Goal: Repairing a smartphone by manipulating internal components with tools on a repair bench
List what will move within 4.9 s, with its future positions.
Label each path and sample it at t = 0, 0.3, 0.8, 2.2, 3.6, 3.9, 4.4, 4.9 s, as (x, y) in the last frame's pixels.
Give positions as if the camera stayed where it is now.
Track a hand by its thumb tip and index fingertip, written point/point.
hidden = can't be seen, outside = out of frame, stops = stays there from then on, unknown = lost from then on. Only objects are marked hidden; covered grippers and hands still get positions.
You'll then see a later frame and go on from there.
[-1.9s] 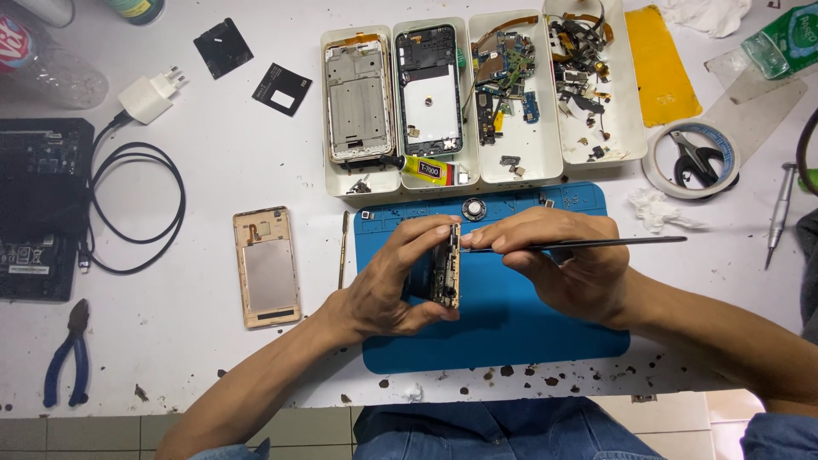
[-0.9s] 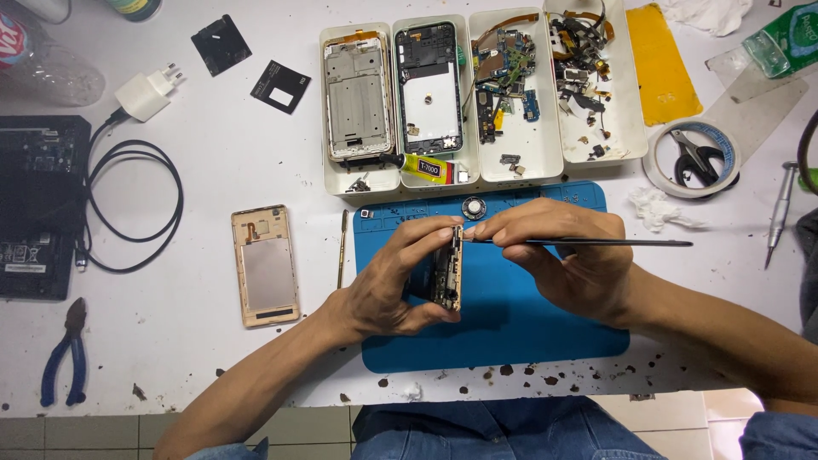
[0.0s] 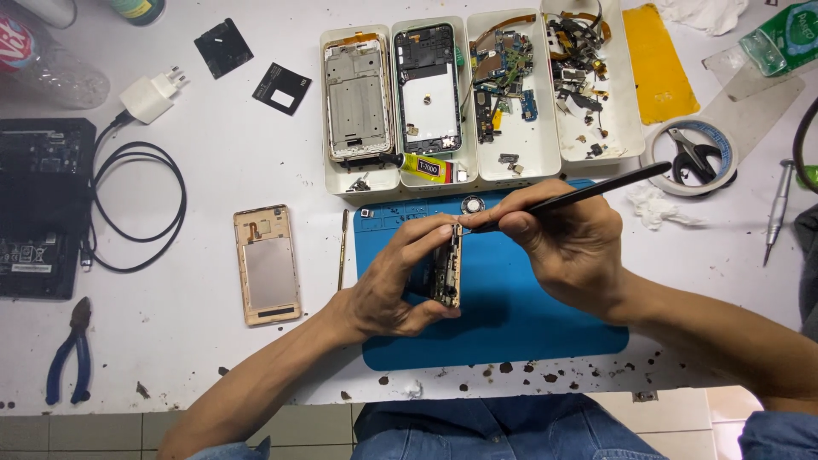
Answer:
opened smartphone with exposed internals: (441, 268) (437, 262) (436, 264) (438, 264) (442, 266) (437, 267) (439, 268) (458, 272)
long black tweezers: (570, 198) (577, 187) (572, 220) (567, 221) (556, 261) (557, 272) (627, 224) (590, 236)
left hand: (455, 314)/(445, 233) (446, 311)/(437, 226) (449, 309)/(440, 226) (448, 311)/(442, 218) (457, 308)/(450, 218) (441, 307)/(453, 221) (432, 306)/(462, 227) (455, 320)/(481, 231)
right hand: (507, 222)/(497, 214) (523, 213)/(507, 205) (503, 240)/(491, 229) (501, 248)/(484, 237) (483, 277)/(471, 261) (483, 283)/(467, 266) (559, 255)/(539, 241) (541, 255)/(532, 259)

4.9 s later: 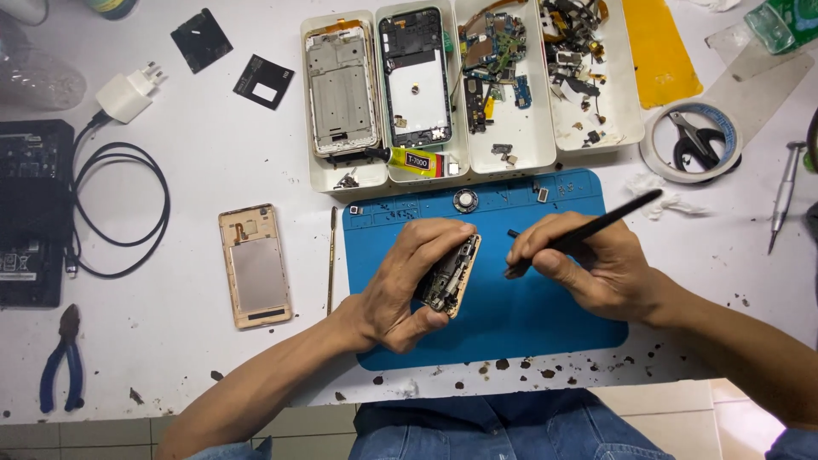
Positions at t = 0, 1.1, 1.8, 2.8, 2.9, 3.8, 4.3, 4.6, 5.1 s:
opened smartphone with exposed internals: (446, 273) (459, 281) (458, 281) (449, 277) (451, 279) (455, 284) (451, 280) (449, 280) (419, 270)
long black tweezers: (584, 231) (599, 320) (596, 323) (600, 308) (601, 307) (601, 307) (592, 223) (509, 260) (505, 257)
left hand: (444, 325)/(470, 229) (465, 326)/(479, 242) (476, 341)/(480, 233) (476, 331)/(470, 232) (479, 334)/(475, 232) (472, 343)/(484, 239) (493, 334)/(477, 237) (499, 317)/(487, 240) (478, 305)/(461, 236)
right hand: (533, 253)/(524, 256) (528, 313)/(515, 301) (522, 308)/(502, 302) (544, 312)/(515, 296) (548, 310)/(518, 296) (532, 300)/(514, 288) (547, 250)/(539, 259) (514, 279)/(517, 269) (505, 297)/(494, 236)

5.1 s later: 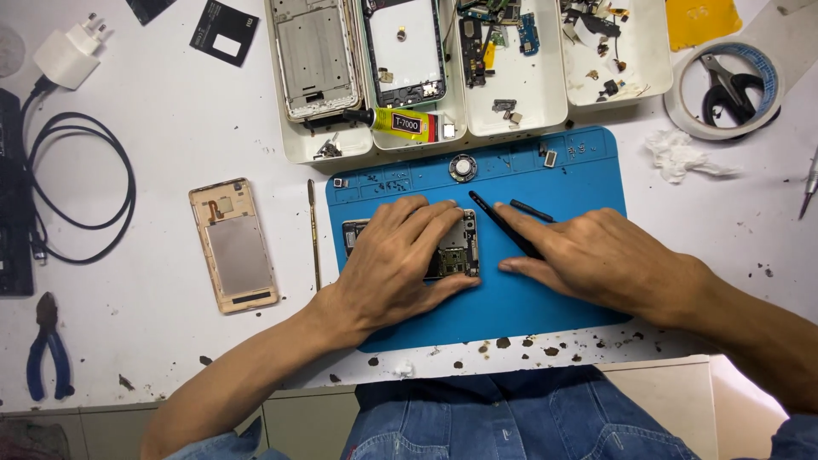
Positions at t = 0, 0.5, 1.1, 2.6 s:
left hand: (478, 284)/(459, 210) (482, 280)/(458, 206) (443, 286)/(440, 198) (442, 274)/(430, 229)
right hand: (508, 273)/(496, 206) (507, 279)/(491, 204) (472, 305)/(455, 212) (460, 281)/(460, 218)

